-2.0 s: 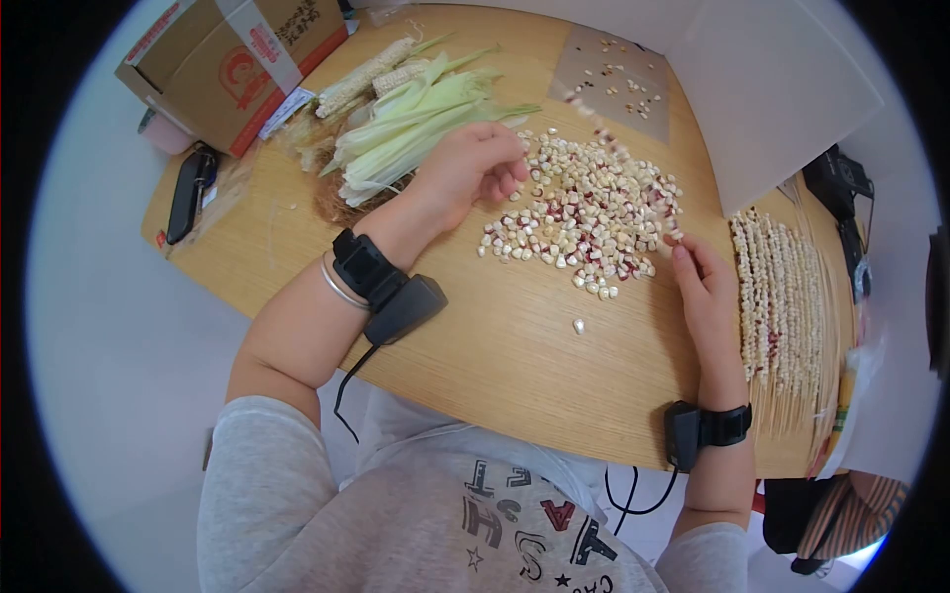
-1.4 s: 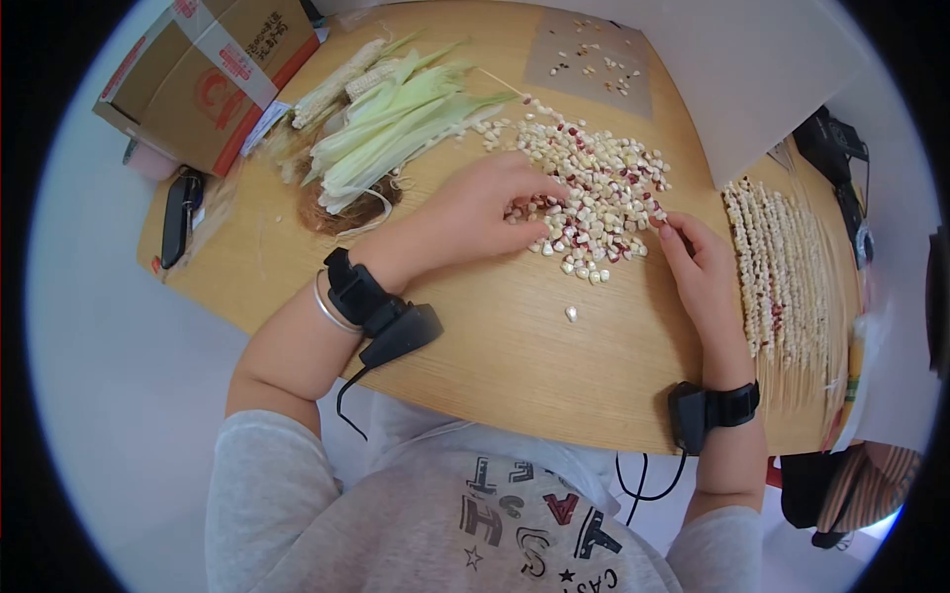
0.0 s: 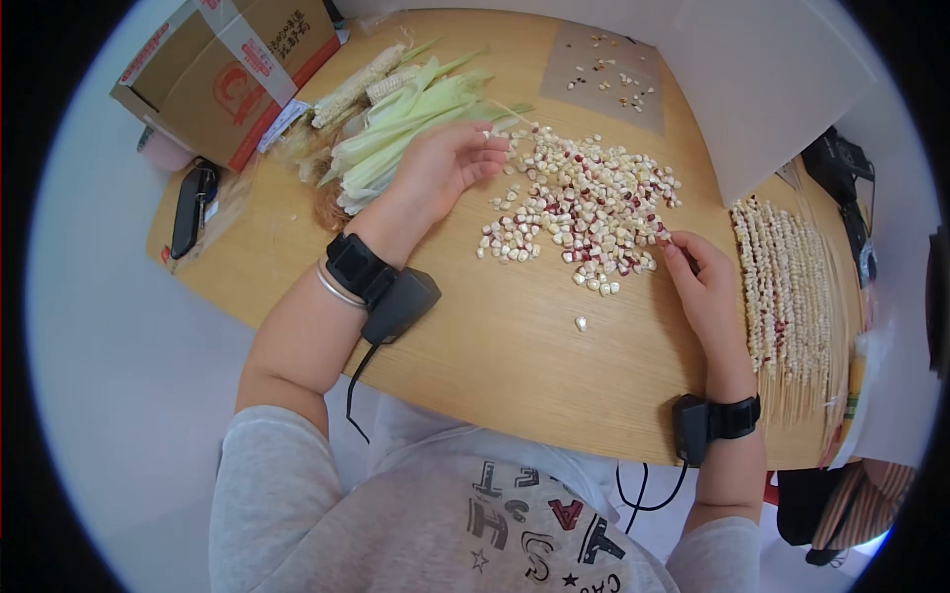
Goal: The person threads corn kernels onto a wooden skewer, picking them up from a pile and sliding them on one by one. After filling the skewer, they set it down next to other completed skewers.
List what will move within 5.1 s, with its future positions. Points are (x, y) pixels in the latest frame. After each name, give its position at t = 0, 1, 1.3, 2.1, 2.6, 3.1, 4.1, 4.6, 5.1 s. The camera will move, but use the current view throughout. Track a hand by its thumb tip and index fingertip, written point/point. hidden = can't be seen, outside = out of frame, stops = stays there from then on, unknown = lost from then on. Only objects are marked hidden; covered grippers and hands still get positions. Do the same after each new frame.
wooden skewer threaded with corn kernels: (588, 163) (573, 178) stops
corn kernel: (487, 135) (471, 123) (469, 122) (469, 120) (471, 121) hidden hidden hidden hidden
left hand: (480, 133)/(489, 128) (461, 122)/(470, 117) (458, 122)/(468, 116) (463, 122)/(470, 113) (464, 119)/(472, 114) (469, 114)/(479, 115) (476, 115)/(479, 117) (480, 118)/(481, 124) (507, 143)/(505, 150)

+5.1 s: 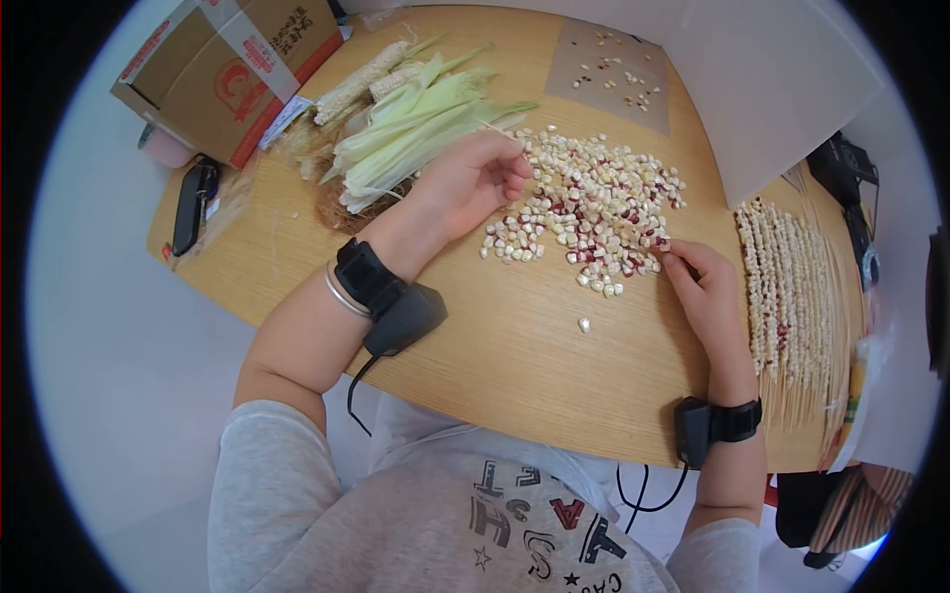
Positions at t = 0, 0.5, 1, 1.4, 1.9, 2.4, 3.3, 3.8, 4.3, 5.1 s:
wooden skewer threaded with corn kernels: (580, 176) (602, 153) (587, 162) (588, 169) (576, 183) (577, 181) (579, 180) (581, 178) (582, 176) (585, 167)
corn kernel: hidden hidden hidden (506, 135) (477, 125) (480, 123) (484, 122) hidden hidden hidden
left hand: (512, 142)/(510, 150) (545, 167)/(547, 168) (566, 238)/(572, 229) (490, 136)/(501, 131) (466, 122)/(478, 118) (471, 118)/(478, 114) (474, 118)/(486, 113) (481, 119)/(492, 115) (485, 119)/(493, 115) (541, 170)/(548, 167)

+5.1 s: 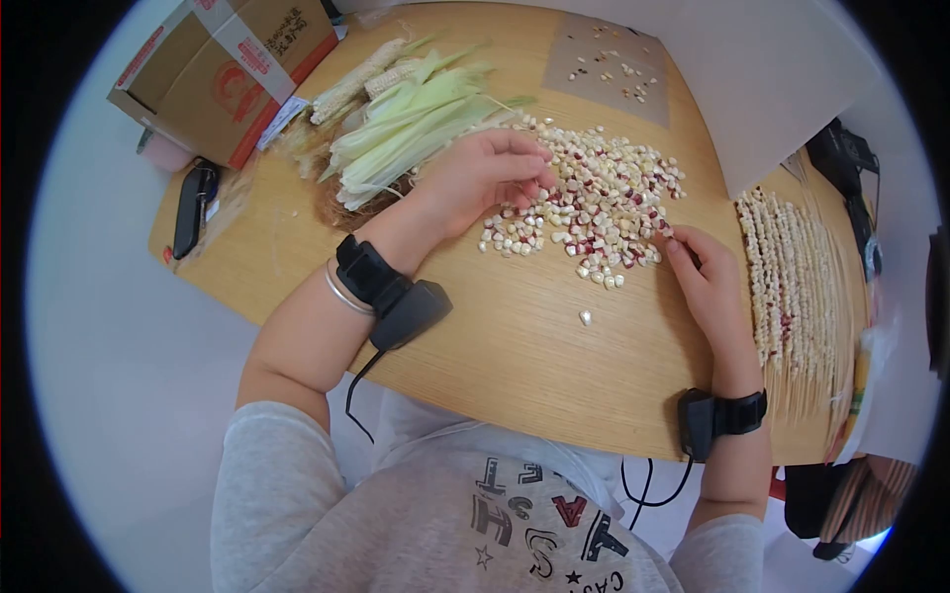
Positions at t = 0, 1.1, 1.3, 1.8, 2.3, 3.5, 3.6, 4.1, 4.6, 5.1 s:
left hand: (537, 161)/(545, 159) (538, 168)/(537, 164) (484, 123)/(485, 120) (465, 118)/(473, 114) (465, 114)/(475, 111) (464, 109)/(475, 106) stops

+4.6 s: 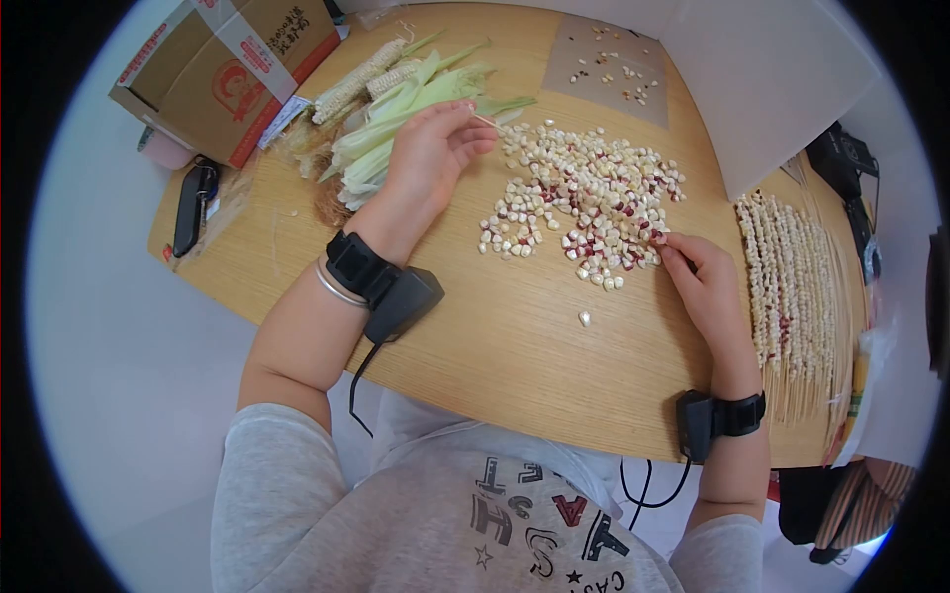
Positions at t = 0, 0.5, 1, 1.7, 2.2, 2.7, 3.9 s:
wooden skewer threaded with corn kernels: (573, 172) (576, 173) (575, 169) (577, 171) (577, 170) (598, 150) (613, 109)
left hand: (463, 106)/(474, 105) (470, 108)/(479, 105) (473, 104)/(481, 104) (480, 106)/(482, 111) (505, 129)/(505, 132) (531, 155)/(540, 153) (513, 173)/(515, 174)
right hand: (667, 252)/(665, 240) (668, 252)/(666, 241) (667, 251)/(663, 240) (670, 251)/(665, 239) (670, 251)/(666, 240) (676, 244)/(670, 234) (667, 221)/(655, 232)

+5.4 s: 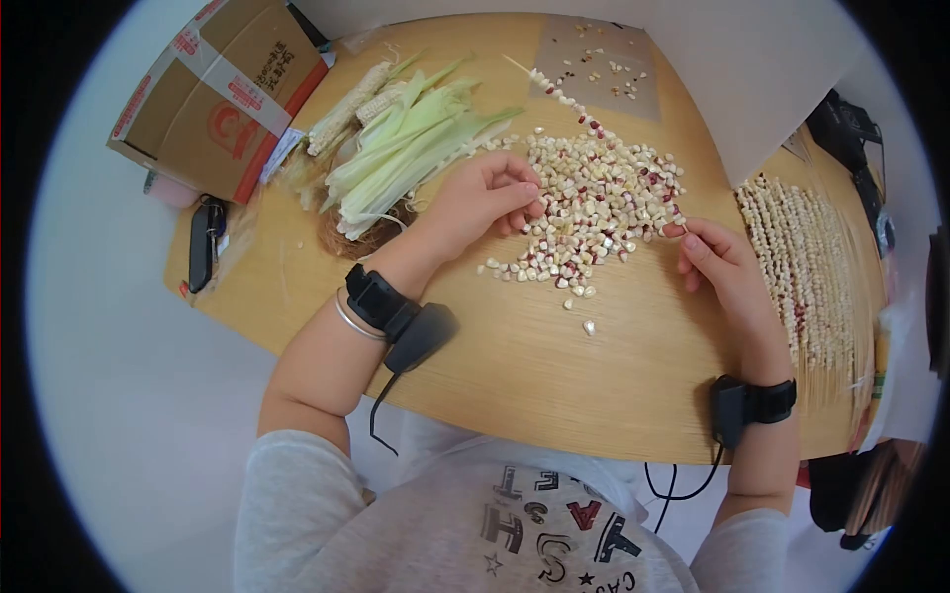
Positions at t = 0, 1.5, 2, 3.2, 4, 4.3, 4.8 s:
wooden skewer threaded with corn kernels: (606, 135) (601, 189) (601, 186) (601, 190) (643, 123) (623, 149) (616, 158)
corn kernel: (539, 191) (496, 148) (495, 146) (520, 158) hidden hidden hidden
left hand: (536, 192)/(538, 190) (487, 143)/(503, 142) (488, 142)/(505, 141) (506, 157)/(513, 155) (536, 188)/(541, 182) (558, 242)/(576, 226) (551, 235)/(555, 223)
right hand: (685, 239)/(666, 233) (704, 245)/(700, 262) (703, 244)/(699, 259) (702, 247)/(697, 258) (711, 227)/(702, 237) (703, 230)/(695, 239) unknown

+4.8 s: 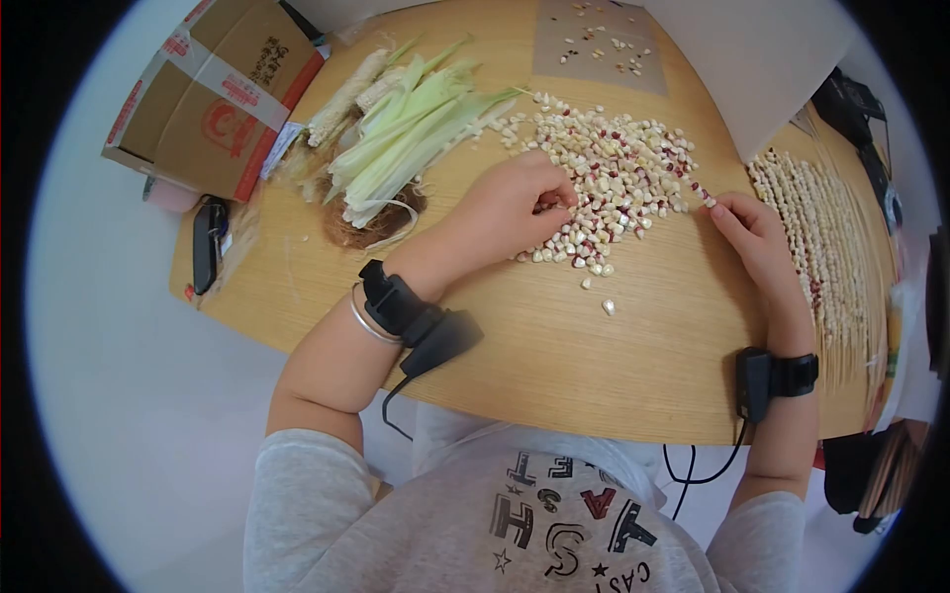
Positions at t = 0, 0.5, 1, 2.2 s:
wooden skewer threaded with corn kernels: (626, 134) (620, 144) (607, 162) (606, 163)
corn kernel: (572, 211) (504, 130) (491, 124) (492, 125)
left hand: (565, 213)/(568, 201) (499, 133)/(504, 129) (485, 127)/(494, 117) (483, 122)/(491, 117)

